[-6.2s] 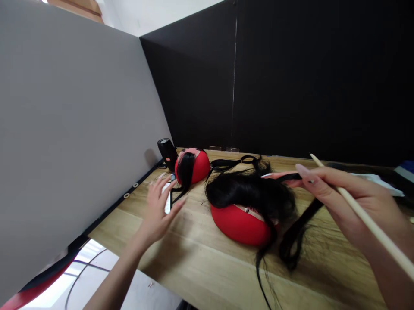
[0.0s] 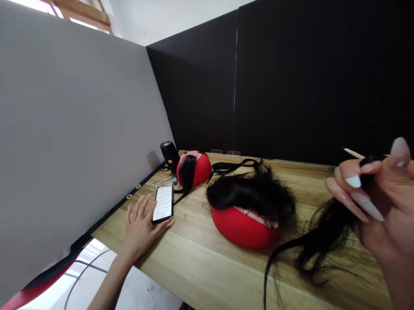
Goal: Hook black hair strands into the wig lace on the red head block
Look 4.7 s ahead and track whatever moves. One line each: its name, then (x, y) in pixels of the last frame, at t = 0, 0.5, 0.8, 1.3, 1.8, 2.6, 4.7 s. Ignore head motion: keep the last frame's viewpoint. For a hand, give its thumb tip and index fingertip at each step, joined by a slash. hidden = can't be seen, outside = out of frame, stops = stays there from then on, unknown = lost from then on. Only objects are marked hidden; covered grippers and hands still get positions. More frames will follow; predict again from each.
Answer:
wooden-handled hook needle: (356, 155) (335, 157) (331, 158) (325, 157) (325, 158) (347, 207) (342, 221)
bundle of black hair strands: (336, 220) (321, 221) (319, 220) (314, 218) (314, 219) (303, 215) (310, 226)
left hand: (168, 220)/(158, 203) (160, 226)/(156, 218) (161, 225)/(155, 213) (164, 214)/(157, 203) (165, 209)/(159, 198) (217, 204)/(216, 182) (306, 182)/(302, 198)
right hand: (372, 150)/(358, 175) (353, 156)/(331, 174) (347, 157)/(327, 174) (340, 156)/(323, 175) (334, 161)/(321, 179) (290, 180)/(280, 191) (299, 198)/(293, 185)

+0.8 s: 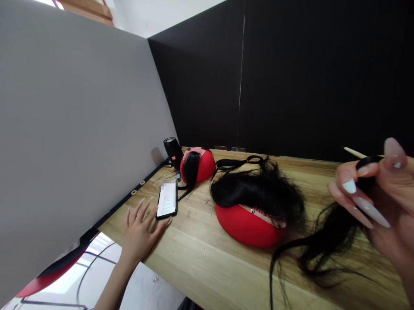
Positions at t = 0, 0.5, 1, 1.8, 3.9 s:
wooden-handled hook needle: (356, 153) (350, 153) (349, 154) (376, 211) (367, 225)
bundle of black hair strands: (340, 224) (334, 221) (333, 222) (320, 218) (328, 230)
left hand: (165, 221)/(159, 209) (168, 210)/(161, 200) (169, 206)/(163, 195) (222, 202)/(221, 179) (324, 181)/(318, 198)
right hand: (378, 152)/(350, 172) (370, 152)/(345, 174) (362, 157)/(341, 177) (306, 178)/(292, 190) (315, 198)/(307, 183)

